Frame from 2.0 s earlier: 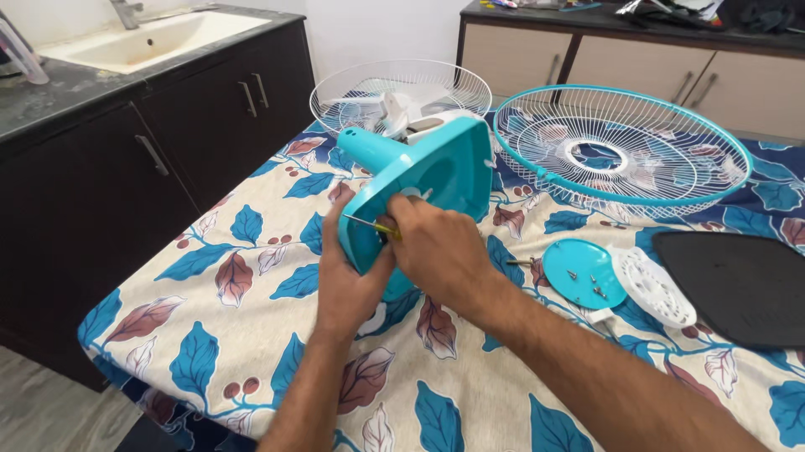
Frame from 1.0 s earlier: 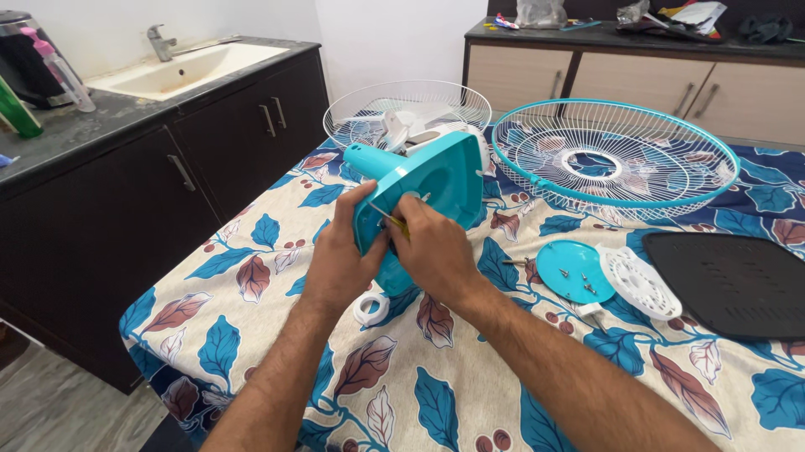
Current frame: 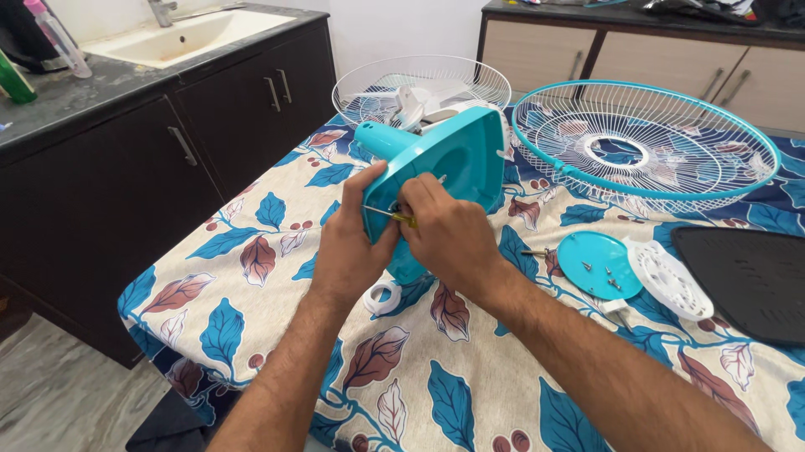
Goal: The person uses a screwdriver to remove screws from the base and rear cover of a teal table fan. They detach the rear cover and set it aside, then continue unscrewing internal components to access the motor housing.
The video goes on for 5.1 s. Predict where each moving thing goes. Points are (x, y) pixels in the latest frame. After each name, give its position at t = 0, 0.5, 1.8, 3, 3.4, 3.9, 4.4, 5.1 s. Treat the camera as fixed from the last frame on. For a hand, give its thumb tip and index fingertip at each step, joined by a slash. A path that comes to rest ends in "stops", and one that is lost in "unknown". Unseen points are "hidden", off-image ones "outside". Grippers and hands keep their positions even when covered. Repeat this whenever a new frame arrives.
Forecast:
teal fan base with stand: (434, 163) (433, 167) (447, 180) (427, 180) (423, 181) (436, 177) (444, 190) (440, 187)
yellow-handled screwdriver: (399, 216) (409, 217) (457, 259) (532, 228) (441, 264) (478, 230) (481, 224) (479, 203)
push-button switch assembly: hidden hidden (428, 211) (430, 247) (416, 257) (429, 252) stops
left hand: (398, 221)/(376, 166) (398, 220)/(375, 166) (425, 233)/(413, 219) (377, 209)/(383, 216) (374, 218)/(380, 216) (404, 200)/(366, 165) (457, 204)/(437, 145) (428, 196)/(435, 142)
right hand: (400, 216)/(410, 203) (406, 225)/(409, 209) (462, 267)/(452, 257) (537, 242)/(538, 234) (434, 269)/(439, 238) (470, 230)/(464, 215) (477, 227)/(475, 223) (483, 203)/(485, 214)

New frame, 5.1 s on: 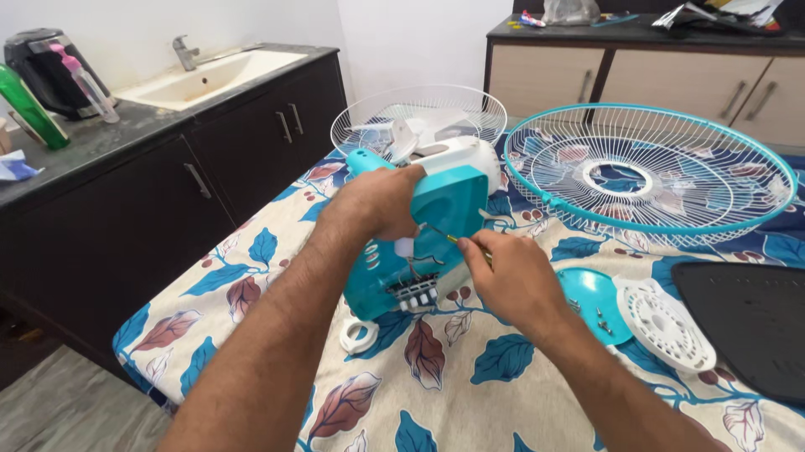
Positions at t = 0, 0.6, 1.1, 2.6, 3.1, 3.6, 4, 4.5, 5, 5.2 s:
yellow-handled screwdriver: (460, 244) (456, 246) (458, 246) (443, 240) (446, 243) (444, 242) (443, 238) (441, 239) (439, 240) (450, 251)
right hand: (463, 243)/(468, 254) (456, 246)/(459, 252) (455, 249)/(462, 250) (448, 246)/(464, 273) (441, 251)/(468, 263) (439, 251)/(463, 255) (443, 241)/(467, 254) (444, 241)/(466, 260) (441, 241)/(463, 269) (437, 250)/(465, 266)

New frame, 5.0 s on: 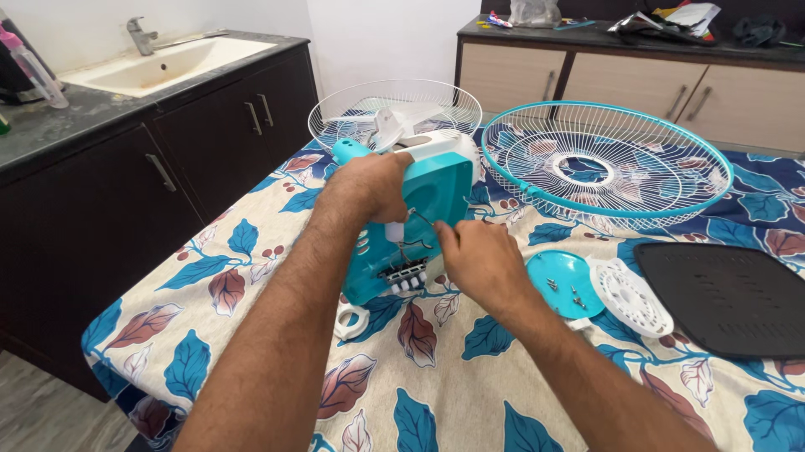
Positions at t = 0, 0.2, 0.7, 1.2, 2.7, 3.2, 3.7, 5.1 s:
yellow-handled screwdriver: (431, 225) (442, 235) (444, 231) (448, 233) (452, 215) (438, 212) (439, 212) (504, 224)
left hand: (393, 223)/(404, 166) (394, 223)/(404, 166) (396, 221)/(406, 166) (397, 224)/(404, 170) (404, 219)/(406, 173) (411, 222)/(407, 175) (408, 222)/(407, 175) (400, 225)/(407, 175)
right hand: (434, 226)/(454, 253) (430, 234)/(455, 250) (434, 232)/(459, 249) (435, 228)/(459, 255) (434, 215)/(446, 239) (417, 212)/(428, 226) (422, 212)/(427, 232) (482, 236)/(491, 225)

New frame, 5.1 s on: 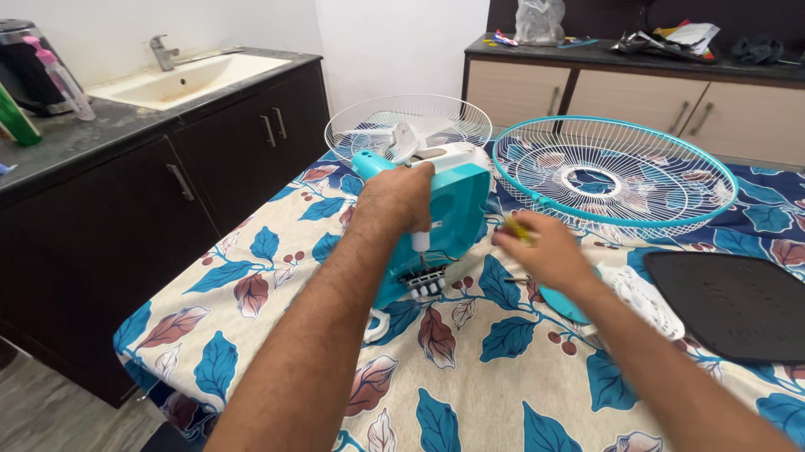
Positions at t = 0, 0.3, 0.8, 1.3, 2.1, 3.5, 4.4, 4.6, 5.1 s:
teal fan base with stand: (434, 218) (427, 221) (423, 226) (423, 226) (419, 226) (514, 207) (516, 216) (525, 209) (536, 207)
yellow-handled screwdriver: (516, 229) (434, 237) (513, 234) (526, 251) (441, 274) (571, 196) (479, 254) (459, 266) (480, 259)
white cylindrical capacitor: (420, 239) (414, 260) (480, 249) (495, 262) hidden hidden hidden hidden hidden
left hand: (417, 229)/(423, 181) (424, 234)/(420, 174) (471, 298)/(470, 266) (492, 251)/(484, 238) (381, 219)/(375, 208) (430, 268)/(443, 257) (387, 234)/(381, 214) (392, 209)/(367, 176) (418, 178)/(408, 162)
right hand: (494, 240)/(503, 230) (412, 242)/(422, 230) (494, 237)/(490, 230) (505, 242)/(503, 239) (431, 296)/(446, 264) (538, 206)/(544, 193) (544, 187)/(519, 185) (446, 255)/(442, 253) (459, 251)/(464, 266)

